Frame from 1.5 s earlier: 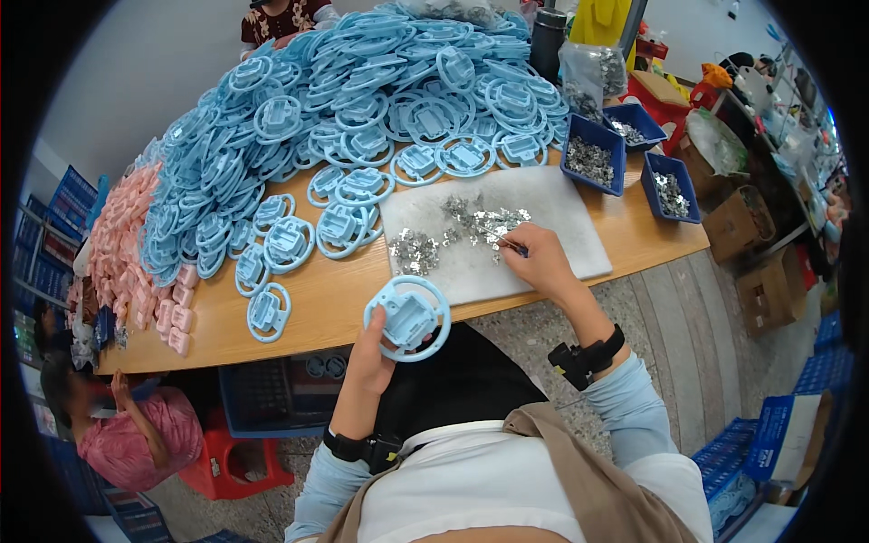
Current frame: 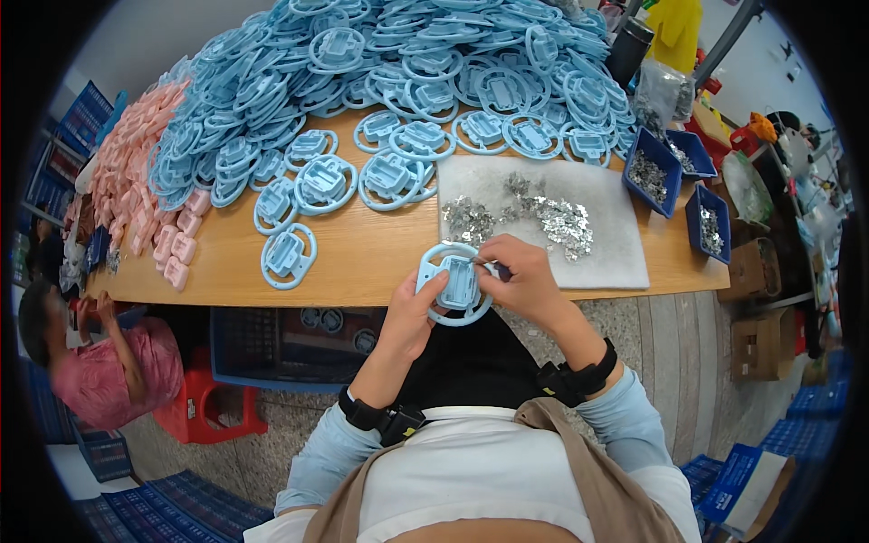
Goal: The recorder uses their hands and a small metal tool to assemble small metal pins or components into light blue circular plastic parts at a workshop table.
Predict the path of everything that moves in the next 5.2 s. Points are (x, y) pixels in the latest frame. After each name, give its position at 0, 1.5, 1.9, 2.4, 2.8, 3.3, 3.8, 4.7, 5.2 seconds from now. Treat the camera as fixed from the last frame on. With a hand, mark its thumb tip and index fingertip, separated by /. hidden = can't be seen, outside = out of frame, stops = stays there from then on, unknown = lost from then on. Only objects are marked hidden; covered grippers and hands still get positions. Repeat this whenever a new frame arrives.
light blue plastic steering wheel part: (456, 284) (356, 355) (328, 350) (413, 295) (440, 269) (454, 267) (449, 308) (465, 284) (460, 287)
small screwdriver with dark blue handle: (489, 266) hidden hidden (424, 274) (469, 261) (487, 229) (484, 273) (545, 232) (554, 243)
left hand: (443, 273)/(449, 263) (360, 344)/(352, 323) (318, 346)/(312, 332) (410, 287)/(403, 268) (439, 267)/(430, 246) (443, 266)/(444, 247) (440, 289)/(452, 290) (460, 264)/(467, 265) (455, 268)/(462, 270)
right hand: (483, 271)/(482, 261) (375, 336)/(377, 330) (333, 338)/(332, 330) (433, 279)/(426, 266) (461, 260)/(460, 236) (468, 253)/(468, 226) (463, 295)/(463, 269) (549, 247)/(559, 249) (550, 253)/(555, 249)

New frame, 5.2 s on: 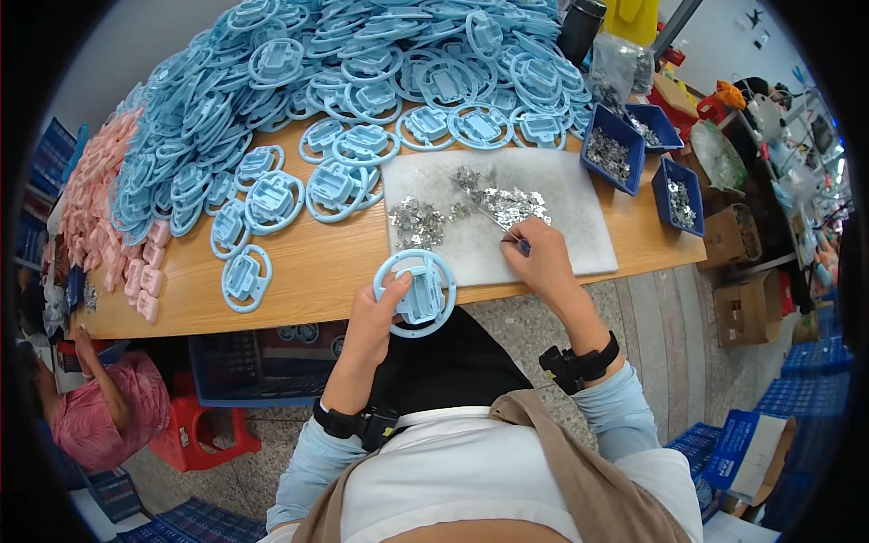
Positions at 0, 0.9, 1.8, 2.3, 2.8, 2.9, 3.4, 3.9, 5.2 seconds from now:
light blue plastic steering wheel part: (414, 293) (427, 292) (423, 288) (423, 286) (422, 284) (414, 285) (386, 311) (319, 365) hidden
light blue plastic steering wheel part: (246, 278) (246, 278) (246, 278) (246, 278) (246, 278) (246, 278) (246, 278) (246, 278) (323, 288)
small screwdriver with dark blue handle: (511, 235) (451, 257) (445, 279) (450, 276) (455, 273) (456, 272) (411, 272) hidden (473, 203)
left hand: (406, 275)/(415, 275) (420, 283)/(423, 262) (418, 281)/(421, 263) (415, 273)/(418, 259) (409, 267)/(414, 256) (396, 264)/(408, 256) (358, 298)/(379, 292) (295, 353)/(303, 337) (310, 307)/(310, 279)
right hand: (508, 246)/(512, 242) (444, 261)/(446, 257) (443, 281)/(425, 253) (462, 302)/(435, 274) (452, 303)/(437, 272) (458, 283)/(454, 249) (414, 290)/(401, 268) (334, 347)/(317, 329) (475, 214)/(472, 206)

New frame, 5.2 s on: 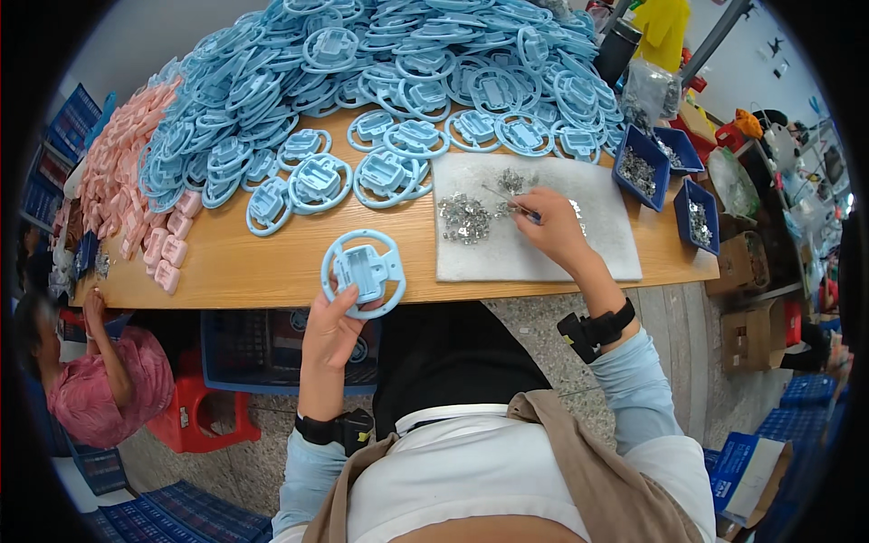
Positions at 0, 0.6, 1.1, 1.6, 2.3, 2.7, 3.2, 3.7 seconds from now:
light blue plastic steering wheel part: (363, 273) (379, 272) (388, 277) (422, 275) (435, 283) (423, 281) (411, 266) (409, 266)
small screwdriver with dark blue handle: (516, 205) (480, 240) (508, 241) (515, 237) (450, 260) (436, 258) (407, 242) (423, 234)
left hand: (353, 288)/(352, 262) (355, 267)/(361, 253) (374, 276)/(373, 256) (411, 266)/(410, 251) (428, 265)/(433, 254) (412, 251)/(418, 247) (401, 240)/(407, 239) (399, 239)/(405, 236)
right hand: (517, 215)/(515, 208) (476, 248)/(480, 239) (508, 246)/(506, 235) (507, 247)/(507, 239) (454, 266)/(449, 256) (438, 264)/(432, 251) (422, 254)/(419, 241) (420, 244)/(416, 233)

